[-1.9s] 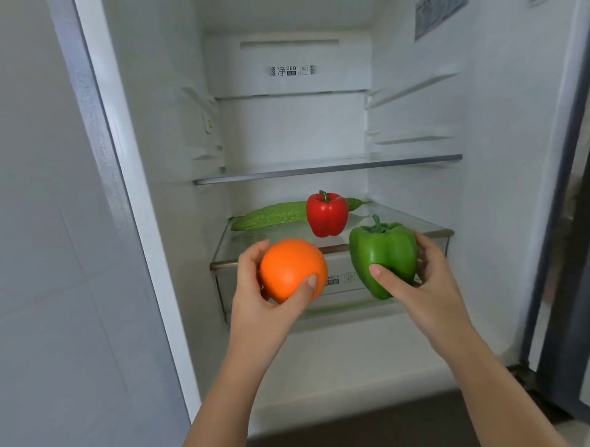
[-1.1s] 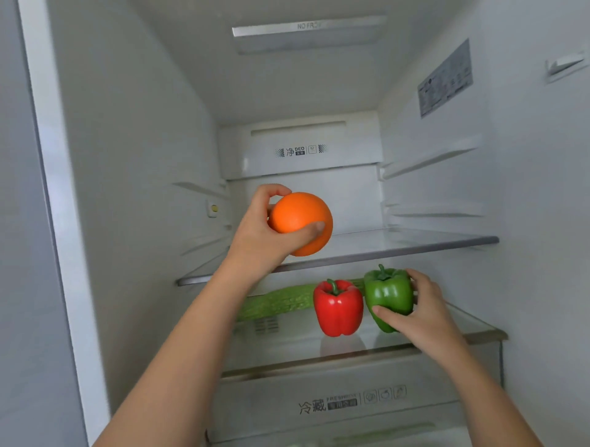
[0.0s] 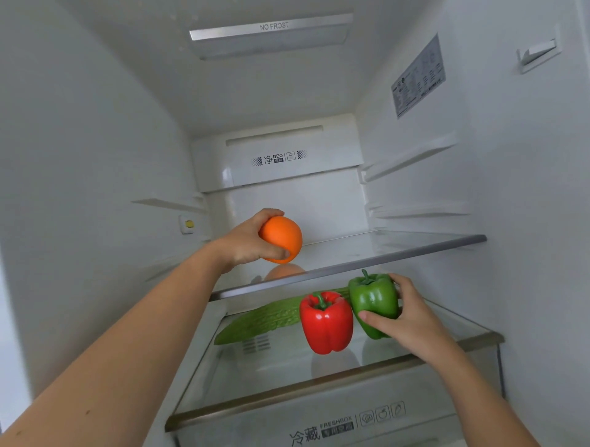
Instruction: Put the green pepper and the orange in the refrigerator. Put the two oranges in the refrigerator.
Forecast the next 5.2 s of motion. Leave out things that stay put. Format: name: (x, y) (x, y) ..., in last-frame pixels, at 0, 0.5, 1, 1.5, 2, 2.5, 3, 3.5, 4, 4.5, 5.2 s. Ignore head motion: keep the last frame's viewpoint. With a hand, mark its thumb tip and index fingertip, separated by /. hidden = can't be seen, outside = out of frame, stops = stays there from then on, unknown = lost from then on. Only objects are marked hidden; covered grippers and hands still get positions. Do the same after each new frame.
left hand: (288, 252)/(287, 212) (294, 238)/(283, 218) (301, 245)/(291, 209) (301, 247)/(290, 208) (282, 230)/(258, 199) outside/(269, 399) outside unknown
right hand: (357, 314)/(380, 270) (357, 313)/(381, 269) (356, 313)/(384, 268) (357, 315)/(389, 266) (360, 316)/(399, 267) (330, 419)/(345, 356) outside unknown

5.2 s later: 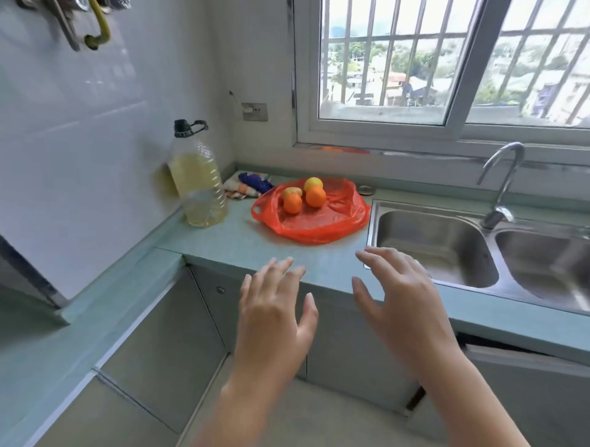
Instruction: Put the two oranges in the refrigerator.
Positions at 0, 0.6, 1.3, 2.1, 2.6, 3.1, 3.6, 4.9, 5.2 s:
small flattened orange: (292, 204) (292, 204) (292, 204) (295, 204) (298, 209) (293, 210) (296, 186) (438, 378) hidden
large orange: (315, 196) (315, 196) (315, 196) (314, 195) (321, 201) (317, 204) (323, 184) outside hidden
left hand: (308, 295)/(302, 271) (256, 199)/(256, 193) (291, 187)/(289, 183) (297, 206)/(297, 188) (303, 210)/(295, 196) (299, 210)/(288, 197) (303, 188)/(291, 173) (410, 409)/(465, 347) unknown
right hand: (357, 275)/(361, 256) (279, 187)/(287, 183) (313, 194)/(318, 186) (307, 197)/(320, 187) (314, 204)/(326, 191) (309, 207)/(321, 194) (313, 187)/(331, 172) (416, 442)/outside unknown

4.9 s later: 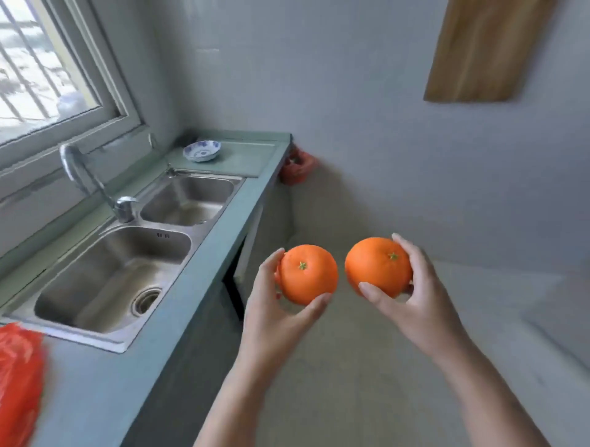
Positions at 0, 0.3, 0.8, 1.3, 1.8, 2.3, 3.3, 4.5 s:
small flattened orange: (307, 275) (520, 239) outside outside outside outside outside outside
large orange: (378, 267) outside outside outside outside outside outside outside
left hand: (332, 298)/(291, 248) (539, 267)/(499, 210) outside outside outside outside outside outside
right hand: (362, 291)/(389, 230) outside outside outside outside outside outside outside

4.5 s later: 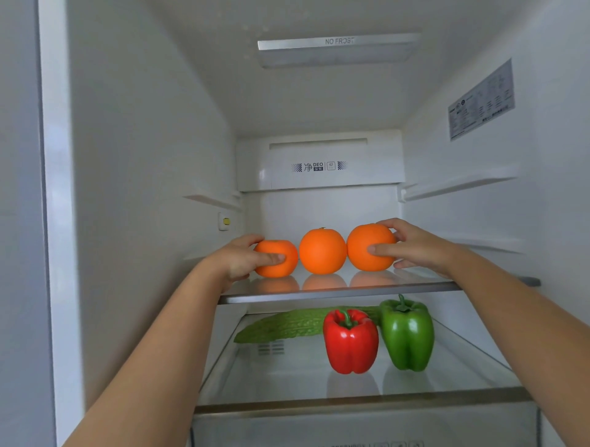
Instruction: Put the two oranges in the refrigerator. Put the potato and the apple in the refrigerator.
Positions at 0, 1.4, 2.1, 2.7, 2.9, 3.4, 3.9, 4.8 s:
small flattened orange: (276, 258) (236, 293) hidden hidden hidden hidden hidden hidden
large orange: (372, 247) (341, 281) hidden hidden hidden hidden hidden hidden
left hand: (283, 253)/(266, 235) outside/(253, 441) unknown
right hand: (366, 247)/(372, 223) outside/(345, 391) unknown

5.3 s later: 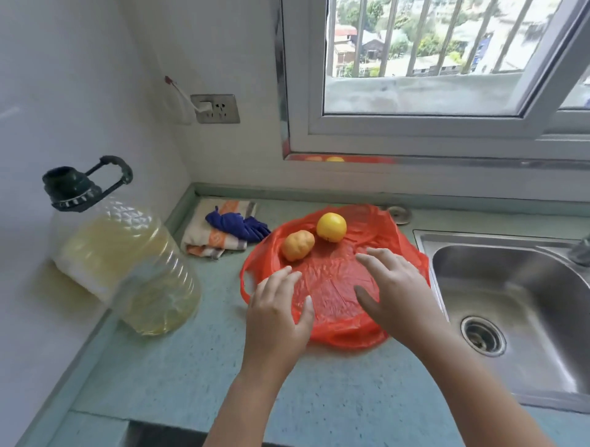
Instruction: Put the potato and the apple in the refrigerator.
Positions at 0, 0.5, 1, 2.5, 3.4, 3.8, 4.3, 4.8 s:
potato: (298, 245) (298, 245) (302, 243) (308, 239) (401, 325) outside hidden hidden
yellow apple: (331, 227) (331, 227) (329, 226) (357, 232) (523, 393) outside hidden hidden
left hand: (308, 296)/(300, 274) (306, 246)/(298, 234) (306, 243)/(298, 229) (317, 247)/(306, 220) (407, 367)/(414, 303) outside unknown
right hand: (357, 288)/(359, 259) (349, 251)/(343, 228) (339, 235)/(323, 216) (345, 245)/(369, 209) (458, 394)/(589, 393) unknown

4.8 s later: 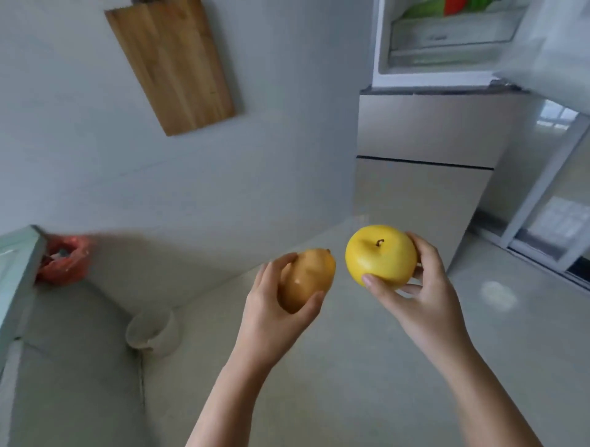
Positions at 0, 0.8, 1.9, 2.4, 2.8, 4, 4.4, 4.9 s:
potato: (306, 278) (349, 139) (418, 49) (425, 14) outside outside outside (431, 2)
yellow apple: (381, 256) (396, 132) (453, 32) (461, 4) outside outside stops
left hand: (324, 296)/(306, 257) (354, 148)/(350, 126) (423, 54)/(420, 38) (430, 18)/(428, 3) (439, 3)/outside (438, 1)/outside (437, 5)/outside (434, 9)/outside
right hand: (365, 282)/(396, 233) (381, 140)/(415, 121) (441, 40)/(466, 22) (452, 8)/outside outside outside outside outside

